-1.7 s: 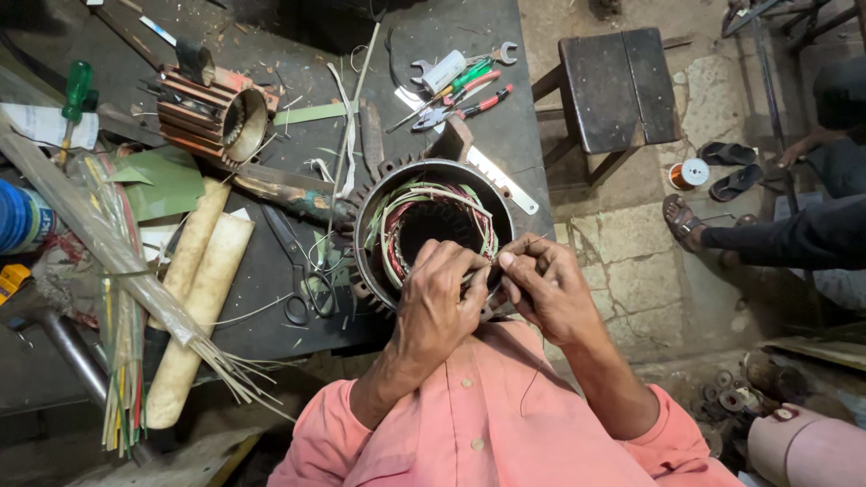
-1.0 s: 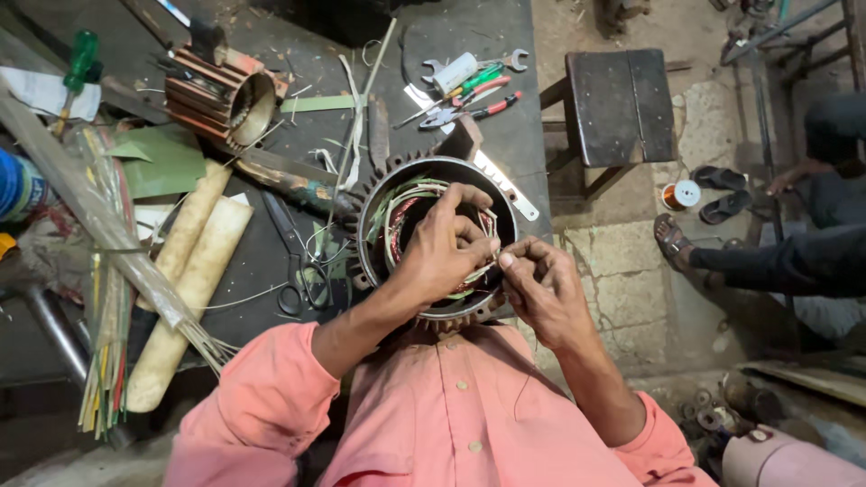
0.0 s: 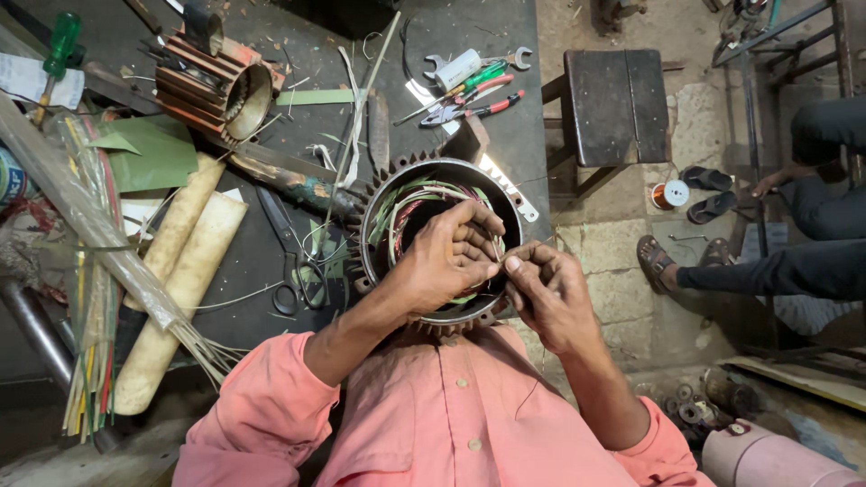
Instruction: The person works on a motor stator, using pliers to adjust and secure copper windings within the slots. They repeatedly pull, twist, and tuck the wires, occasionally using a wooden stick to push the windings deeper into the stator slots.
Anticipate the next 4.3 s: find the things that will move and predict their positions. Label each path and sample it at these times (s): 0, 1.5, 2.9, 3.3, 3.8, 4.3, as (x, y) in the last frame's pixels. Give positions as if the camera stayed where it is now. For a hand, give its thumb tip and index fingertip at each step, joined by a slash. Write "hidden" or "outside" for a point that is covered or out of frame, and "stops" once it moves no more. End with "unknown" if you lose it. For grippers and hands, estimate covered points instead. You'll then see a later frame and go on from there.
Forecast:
left hand: (498, 272)/(500, 235) (491, 269)/(482, 246) (495, 265)/(478, 240) stops
right hand: (512, 259)/(504, 269) (524, 280)/(501, 262) (541, 266)/(537, 244) (511, 277)/(507, 263) (542, 289)/(518, 262) (519, 258)/(514, 295)

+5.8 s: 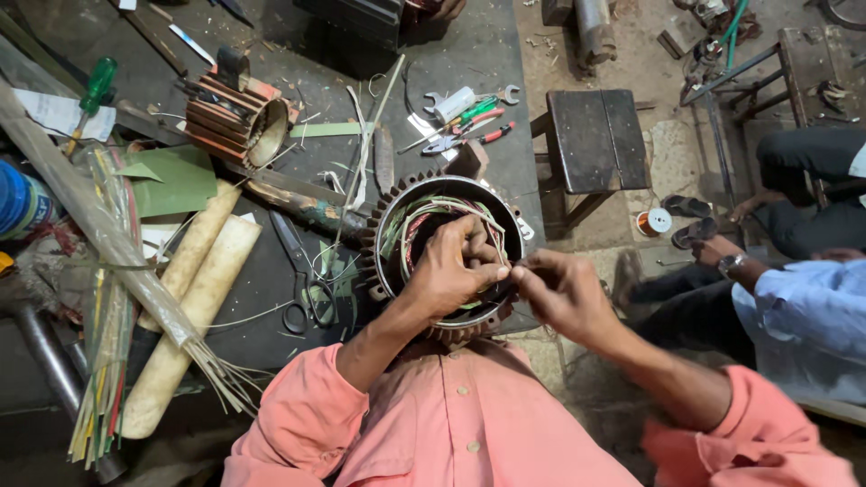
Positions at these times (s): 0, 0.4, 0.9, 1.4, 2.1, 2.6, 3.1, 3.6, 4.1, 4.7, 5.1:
thin copper lead wire: (511, 271) (512, 265) (513, 274) (506, 262) (511, 267) (512, 268) (512, 261) (527, 256) hidden hidden hidden
left hand: (502, 270)/(473, 255) (498, 267)/(469, 252) (496, 268)/(469, 254) (497, 266)/(469, 248) (497, 264)/(473, 241) (498, 258)/(484, 237) (497, 265)/(483, 241) (495, 282)/(477, 221) (368, 265)/(455, 189) (364, 277)/(451, 200) (436, 266)/(504, 233)
right hand: (519, 276)/(516, 282) (545, 290)/(533, 266) (519, 270)/(519, 297) (532, 283)/(514, 258) (491, 336)/(531, 304) (683, 354)/(671, 232) (739, 415)/(628, 252) (827, 416)/(669, 297) (726, 326)/(589, 223) (717, 321)/(592, 225) (696, 284)/(625, 218)

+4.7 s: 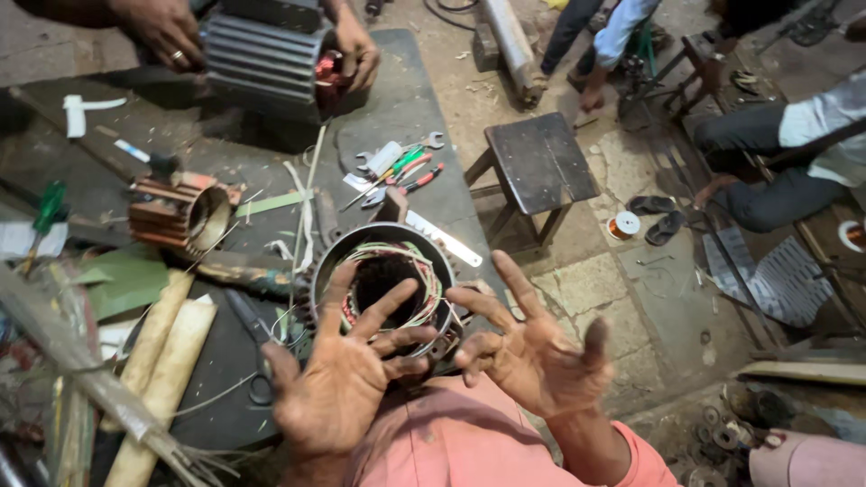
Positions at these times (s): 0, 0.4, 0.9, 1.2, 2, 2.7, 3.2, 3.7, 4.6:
left hand: (260, 349)/(358, 259) (340, 323)/(425, 275) (325, 327)/(414, 273) (402, 330)/(423, 303) (428, 304)/(428, 278) (434, 299)/(422, 268) (435, 303)/(422, 273) (434, 303)/(421, 276) (429, 317)/(424, 310)
right hand: (610, 316)/(494, 251) (607, 283)/(542, 234) (589, 289)/(520, 242) (526, 308)/(479, 267) (470, 317)/(441, 292) (451, 295)/(461, 311) (475, 306)/(453, 289) (455, 295)/(459, 313) (454, 296)/(454, 314)

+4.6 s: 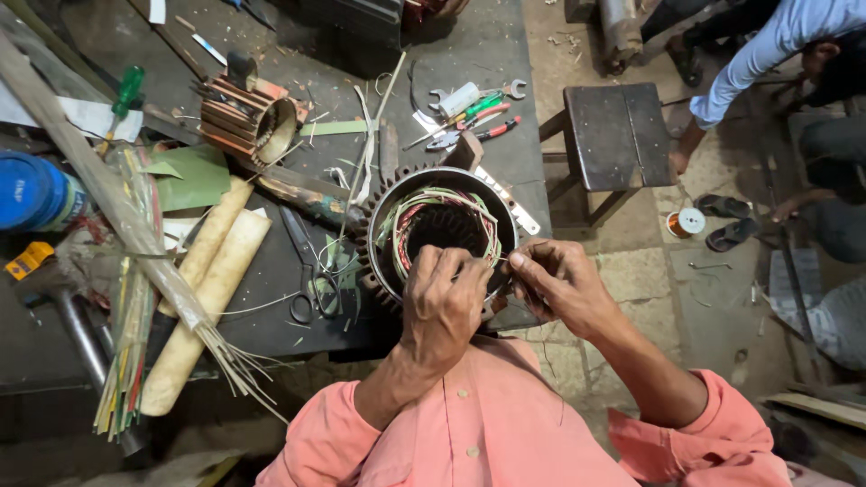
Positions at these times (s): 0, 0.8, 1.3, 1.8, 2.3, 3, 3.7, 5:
left hand: (486, 272)/(483, 264) (482, 285)/(475, 281) (478, 267)/(469, 268) (491, 258)/(483, 257) (501, 267)/(495, 253) (494, 256)/(490, 235) (485, 271)/(483, 264) (433, 334)/(422, 296)

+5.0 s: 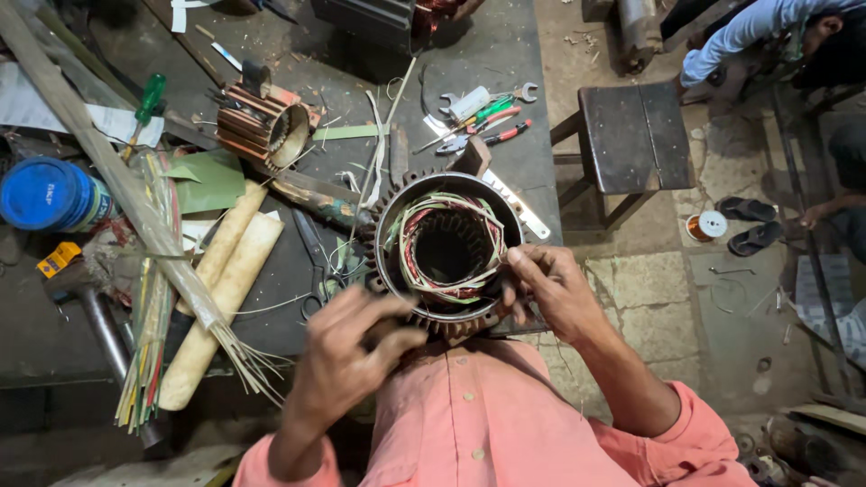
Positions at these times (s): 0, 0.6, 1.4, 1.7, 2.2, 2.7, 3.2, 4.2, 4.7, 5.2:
thin copper lead wire: (502, 262) (491, 262) (490, 257) (488, 258) (486, 258) (486, 256) (491, 257) (499, 259) (504, 256) (506, 263)
left hand: (419, 337)/(410, 300) (481, 262)/(476, 227) (481, 256)/(464, 238) (479, 258)/(461, 239) (476, 256)/(456, 236) (476, 254)/(454, 236) (475, 252)/(453, 238) (485, 253)/(458, 242) (492, 252)/(462, 241) (488, 256)/(471, 240)
right hand: (513, 254)/(498, 275) (506, 255)/(500, 271) (504, 273)/(495, 257) (526, 276)/(502, 244) (508, 279)/(500, 258) (522, 273)/(505, 245) (502, 266)/(497, 256) (535, 252)/(537, 227) (514, 259)/(519, 270) (608, 118)/(611, 128)

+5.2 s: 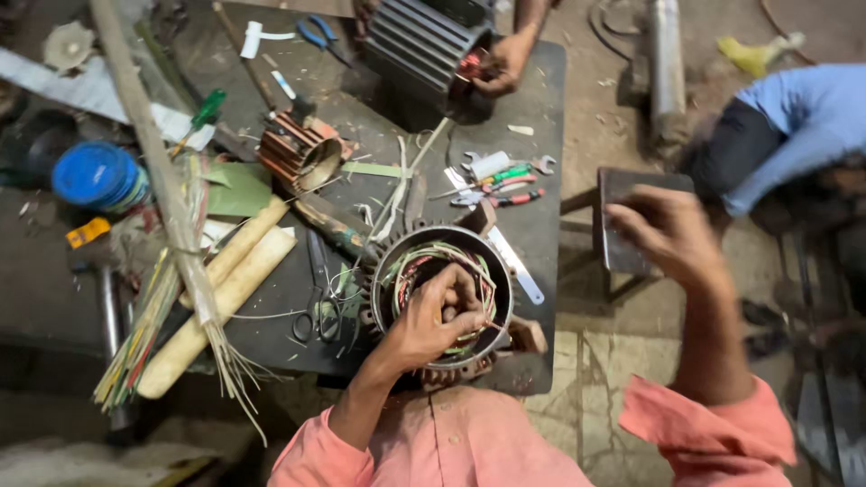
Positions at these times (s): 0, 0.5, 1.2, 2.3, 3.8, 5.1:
red and black handled pliers: (503, 202) (502, 194) (615, 209) (512, 332) (501, 329) (517, 340)
thin copper lead wire: (498, 326) (503, 327) hidden (484, 315) stops
left hand: (483, 316)/(470, 299) (490, 318)/(478, 303) (495, 327)/(489, 298) (472, 311)/(465, 282) (474, 309)/(456, 290) (473, 309)/(450, 294)
right hand: (614, 214)/(616, 222) (518, 209)/(511, 195) (654, 186)/(636, 173) (562, 385)/(561, 358) (540, 381)/(549, 361) (546, 382)/(561, 365)

